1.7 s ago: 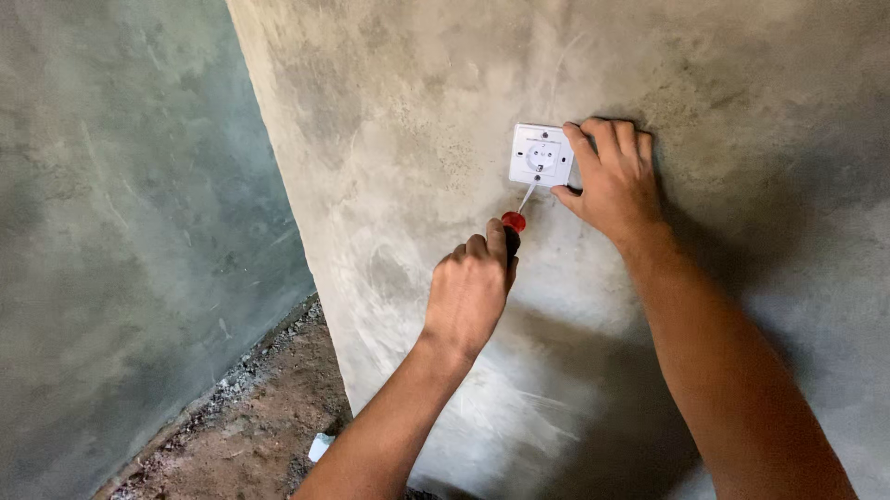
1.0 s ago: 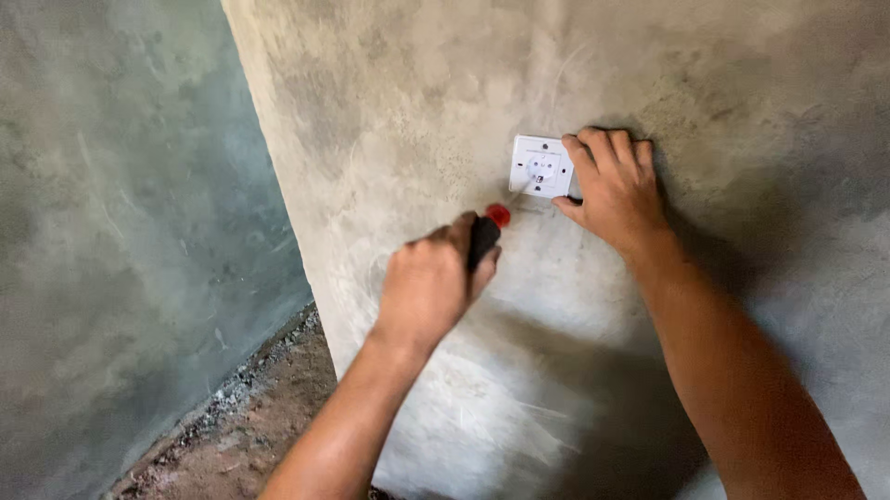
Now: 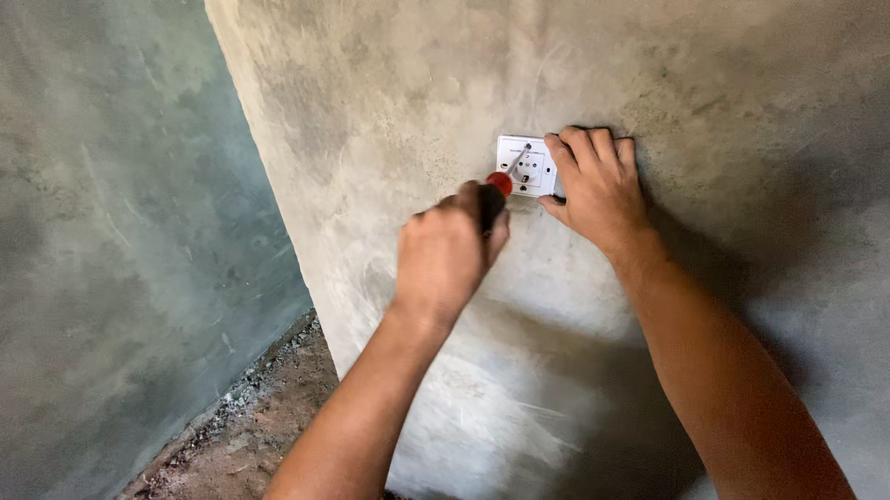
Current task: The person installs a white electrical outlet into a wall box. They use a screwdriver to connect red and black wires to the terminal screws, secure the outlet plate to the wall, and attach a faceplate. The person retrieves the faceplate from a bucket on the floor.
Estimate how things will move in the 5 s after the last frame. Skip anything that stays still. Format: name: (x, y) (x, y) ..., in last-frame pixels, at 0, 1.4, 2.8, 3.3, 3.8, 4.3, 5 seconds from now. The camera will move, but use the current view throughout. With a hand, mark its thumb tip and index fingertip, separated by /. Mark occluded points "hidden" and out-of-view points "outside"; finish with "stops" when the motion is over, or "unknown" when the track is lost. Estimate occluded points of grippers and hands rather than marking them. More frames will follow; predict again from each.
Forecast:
red and black screwdriver: (498, 186) (502, 177) (496, 181) (512, 183) (487, 254) outside outside
left hand: (501, 213)/(476, 201) (486, 218)/(507, 185) (503, 195)/(474, 198) (492, 213)/(505, 192) (495, 298)/(467, 269) outside outside
right hand: (546, 203)/(550, 140) (545, 202)/(550, 139) (543, 200)/(548, 137) (549, 204)/(556, 139) (504, 220)/(468, 233) outside outside

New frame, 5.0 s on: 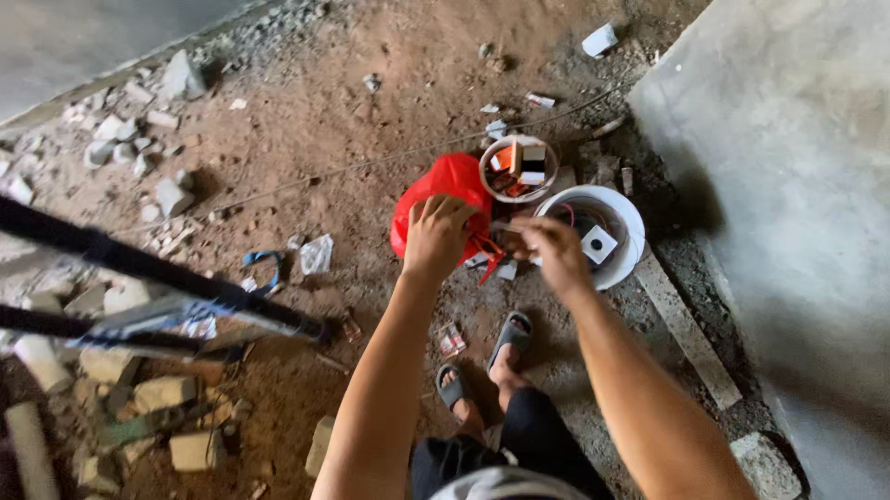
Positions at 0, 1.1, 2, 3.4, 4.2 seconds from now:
red and black screwdriver: (487, 226) (471, 247) hidden hidden hidden
white square faceplate: (598, 244) (598, 244) (722, 235) hidden hidden
left hand: (466, 226)/(474, 207) (463, 257)/(464, 244) (693, 218)/(703, 222) unknown
right hand: (527, 230)/(511, 229) (501, 252)/(504, 248) (737, 262)/(721, 239) unknown

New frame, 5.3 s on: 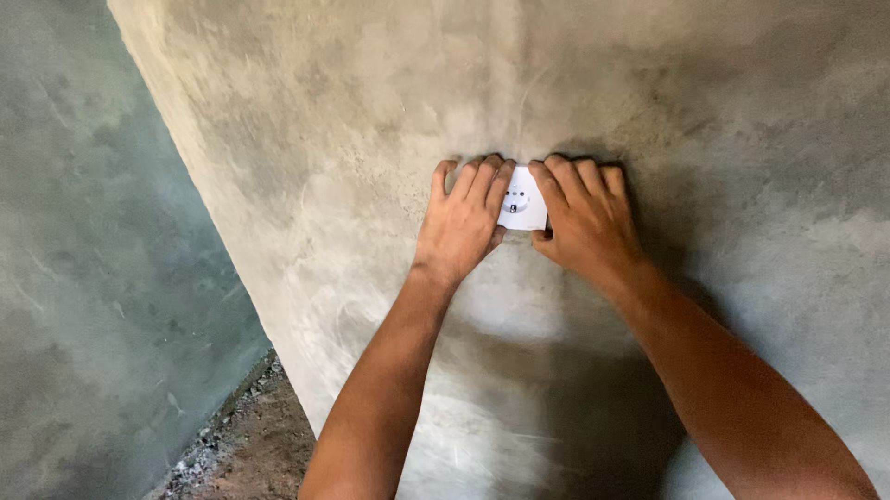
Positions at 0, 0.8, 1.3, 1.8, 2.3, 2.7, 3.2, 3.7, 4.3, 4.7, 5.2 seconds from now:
left hand: (495, 231)/(506, 162) outside/(344, 486) outside outside outside outside outside outside outside outside outside
right hand: (540, 228)/(535, 163) (477, 488)/(469, 441) outside outside outside outside outside outside outside outside outside

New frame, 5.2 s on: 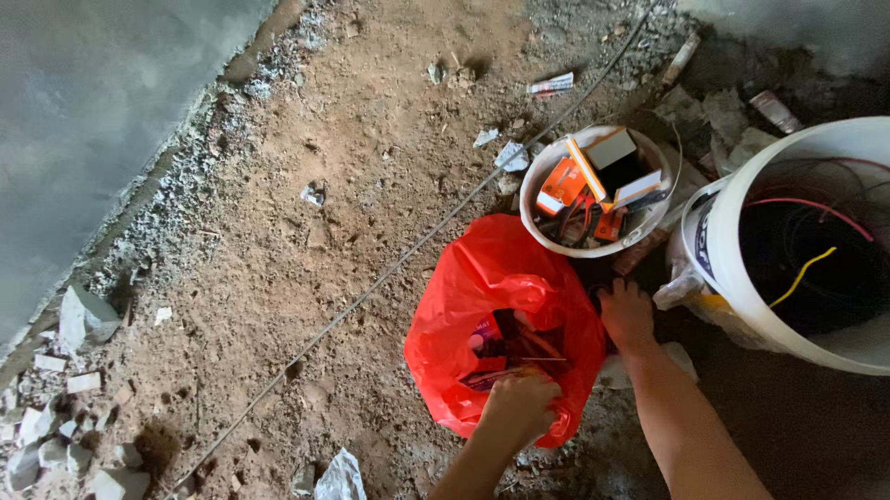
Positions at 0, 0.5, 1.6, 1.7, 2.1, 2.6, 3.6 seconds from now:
red plastic bag: (502, 328) (487, 330) (476, 391) (497, 397) (527, 383) (517, 427) (500, 273)
large white bucket with wires: (814, 247) (814, 247) (814, 247) (814, 247) (814, 247) (837, 269) (839, 301)
left hand: (554, 416)/(553, 398) (544, 409)/(542, 398) (515, 289)/(519, 250) (534, 311)/(533, 293) (518, 345)/(526, 333) (521, 404)/(531, 377) (447, 215)/(442, 211)
right hand: (605, 304)/(605, 297) (591, 288)/(602, 282) (545, 314)/(534, 289) (553, 326)/(545, 313) (608, 253)/(608, 224) (687, 235)/(744, 164) (815, 146)/(811, 197)

